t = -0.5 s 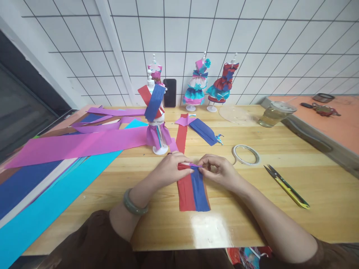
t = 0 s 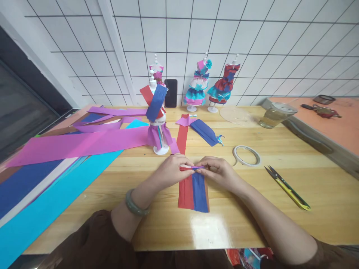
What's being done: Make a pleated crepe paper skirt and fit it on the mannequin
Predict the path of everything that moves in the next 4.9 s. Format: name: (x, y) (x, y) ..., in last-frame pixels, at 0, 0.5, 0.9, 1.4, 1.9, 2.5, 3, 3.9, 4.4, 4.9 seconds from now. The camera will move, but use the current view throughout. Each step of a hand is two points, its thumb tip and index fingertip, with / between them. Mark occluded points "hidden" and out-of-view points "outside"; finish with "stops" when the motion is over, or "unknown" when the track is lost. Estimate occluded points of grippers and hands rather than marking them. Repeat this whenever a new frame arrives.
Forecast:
red and blue striped crepe paper piece: (193, 188) (195, 184) (196, 181) (196, 179) (195, 178) (196, 177) (194, 176) (194, 172) (194, 171) (195, 175)
left hand: (194, 171)/(196, 170) (191, 167)/(190, 167) (189, 164)/(188, 161) (186, 160)/(187, 157) (185, 160)/(188, 155) (183, 154)/(188, 156) (187, 158)/(188, 153) (188, 163)/(188, 155) (188, 160)/(189, 158) (186, 161)/(188, 153)
right hand: (199, 171)/(194, 170) (201, 168)/(199, 168) (205, 166)/(199, 161) (206, 163)/(200, 156) (206, 162)/(201, 157) (208, 163)/(202, 158) (204, 162)/(200, 160) (202, 164)/(201, 157) (204, 161)/(202, 162) (202, 164)/(203, 166)

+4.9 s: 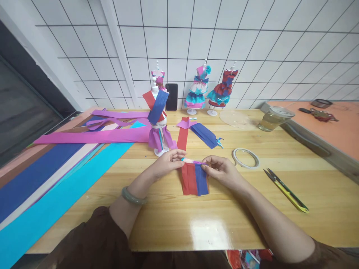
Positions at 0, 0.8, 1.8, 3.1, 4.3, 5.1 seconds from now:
left hand: (186, 163)/(188, 155) (192, 171)/(193, 168) (191, 166)/(193, 159) (189, 163)/(185, 159) (185, 160)/(184, 155) (185, 159)/(183, 159)
right hand: (202, 166)/(203, 168) (201, 173)/(196, 164) (200, 171)/(197, 166) (203, 166)/(198, 158) stops

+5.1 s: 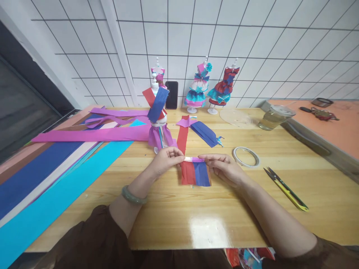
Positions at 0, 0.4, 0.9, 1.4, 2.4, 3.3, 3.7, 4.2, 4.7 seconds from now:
red and blue striped crepe paper piece: (195, 170) (194, 169) (194, 165) (197, 161) (197, 170) (200, 175) (198, 173) (193, 168) (193, 167)
left hand: (186, 158)/(183, 158) (188, 160)/(186, 153) (184, 161)/(191, 157) (180, 157)/(187, 151) (190, 166)/(195, 166) (191, 159)/(193, 159) (190, 156)/(193, 161) (190, 165)/(190, 157) (189, 162)/(189, 157)
right hand: (207, 164)/(200, 157) (203, 163)/(200, 158) (204, 162)/(200, 160) (209, 158)/(207, 156) (198, 169)/(195, 160) (206, 161)/(205, 162) (206, 162)/(202, 163) (203, 167)/(201, 160) (204, 165)/(199, 164)

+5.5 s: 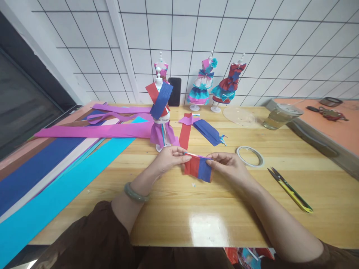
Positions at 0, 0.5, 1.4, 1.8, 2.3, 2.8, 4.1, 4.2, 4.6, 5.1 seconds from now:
red and blue striped crepe paper piece: (197, 166) (198, 164) (199, 164) (199, 164) (197, 163) (202, 164) (197, 173) (197, 174) (198, 172) (199, 166)
left hand: (191, 158)/(188, 155) (189, 157)/(187, 155) (188, 156)/(188, 151) (186, 151)/(189, 153) (189, 156)/(186, 149) (184, 146)/(188, 148) (196, 162)/(194, 164) (196, 163)/(194, 165) (196, 162)/(193, 163) (199, 168)/(196, 151)
right hand: (208, 162)/(205, 162) (209, 161)/(203, 153) (211, 160)/(205, 155) (210, 161)/(204, 155) (207, 159)/(206, 159) (209, 162)/(208, 160) (204, 164)/(202, 161) (202, 166)/(199, 162) (203, 166)/(202, 162) (208, 160)/(204, 156)

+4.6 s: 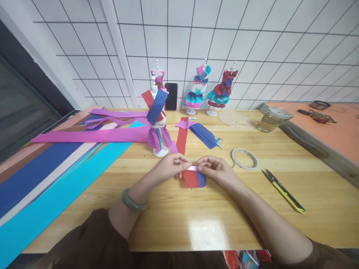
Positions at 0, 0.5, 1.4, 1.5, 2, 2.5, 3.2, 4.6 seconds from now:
red and blue striped crepe paper piece: (194, 175) (195, 169) (195, 173) (193, 177) (195, 182) (190, 180) (199, 173) (200, 167)
left hand: (191, 165)/(189, 166) (195, 171)/(192, 155) (184, 153)/(190, 150) (184, 152)/(192, 154) (194, 173)/(193, 155) (191, 170)/(191, 155) (187, 158)/(190, 159) (184, 167)/(191, 171)
right hand: (198, 169)/(198, 165) (203, 163)/(200, 159) (201, 166)/(197, 162) (199, 171)/(194, 167) (199, 169)/(194, 168) (197, 171)/(194, 172) (203, 167)/(203, 166) (206, 165)/(204, 163)

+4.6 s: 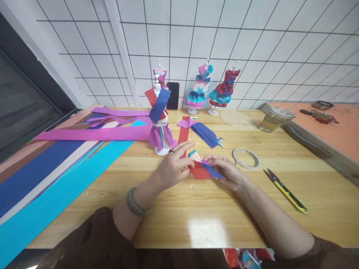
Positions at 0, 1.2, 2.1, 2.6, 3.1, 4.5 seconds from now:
red and blue striped crepe paper piece: (202, 166) (197, 161) (195, 155) (195, 156) (198, 160) (196, 159)
left hand: (186, 165)/(193, 170) (191, 162)/(187, 156) (190, 163)/(188, 160) (191, 163)/(189, 161) (189, 161)/(189, 157) (189, 162)/(187, 161)
right hand: (207, 163)/(206, 162) (210, 178)/(200, 156) (203, 163)/(200, 158) (204, 162)/(203, 161) (209, 161)/(207, 159) (208, 163)/(207, 161)

